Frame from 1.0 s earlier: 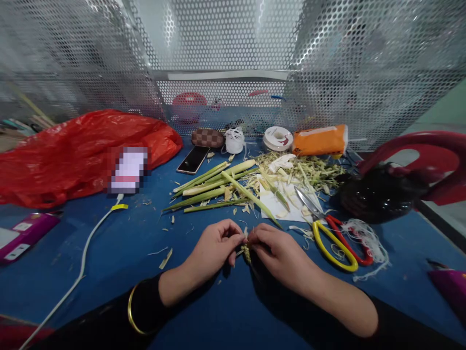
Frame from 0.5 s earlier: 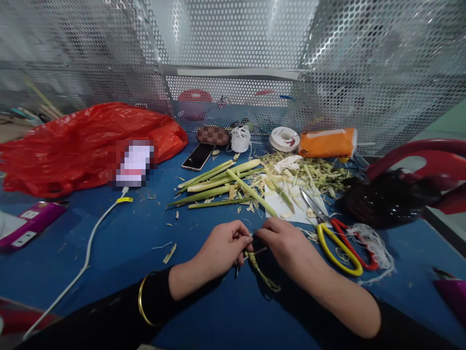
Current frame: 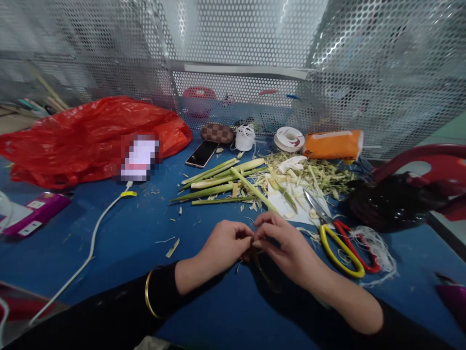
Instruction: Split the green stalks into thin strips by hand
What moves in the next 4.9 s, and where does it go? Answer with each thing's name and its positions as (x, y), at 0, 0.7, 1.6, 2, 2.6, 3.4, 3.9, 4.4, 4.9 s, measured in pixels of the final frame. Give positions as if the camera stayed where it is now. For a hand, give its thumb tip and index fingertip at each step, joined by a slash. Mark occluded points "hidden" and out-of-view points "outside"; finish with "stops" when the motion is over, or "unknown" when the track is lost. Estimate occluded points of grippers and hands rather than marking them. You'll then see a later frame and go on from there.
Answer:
small bundle of split green stalk strips: (255, 260) (256, 270) (254, 260) (255, 259) (253, 258) (251, 256) stops
right hand: (258, 238)/(260, 247) (261, 225)/(260, 234) (262, 245)/(261, 246) (263, 241)/(252, 233) (260, 240)/(253, 236) (263, 238)/(251, 233) (262, 234)/(259, 238) stops

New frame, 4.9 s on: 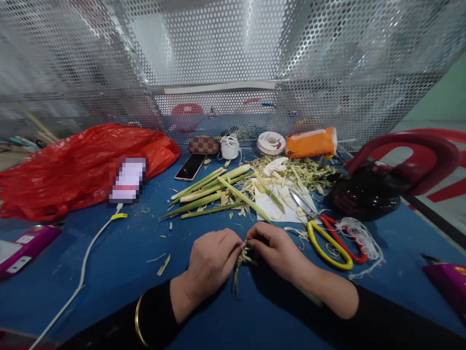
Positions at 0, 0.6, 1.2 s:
left hand: (241, 245)/(239, 251) (240, 246)/(239, 252) (239, 257)/(242, 265)

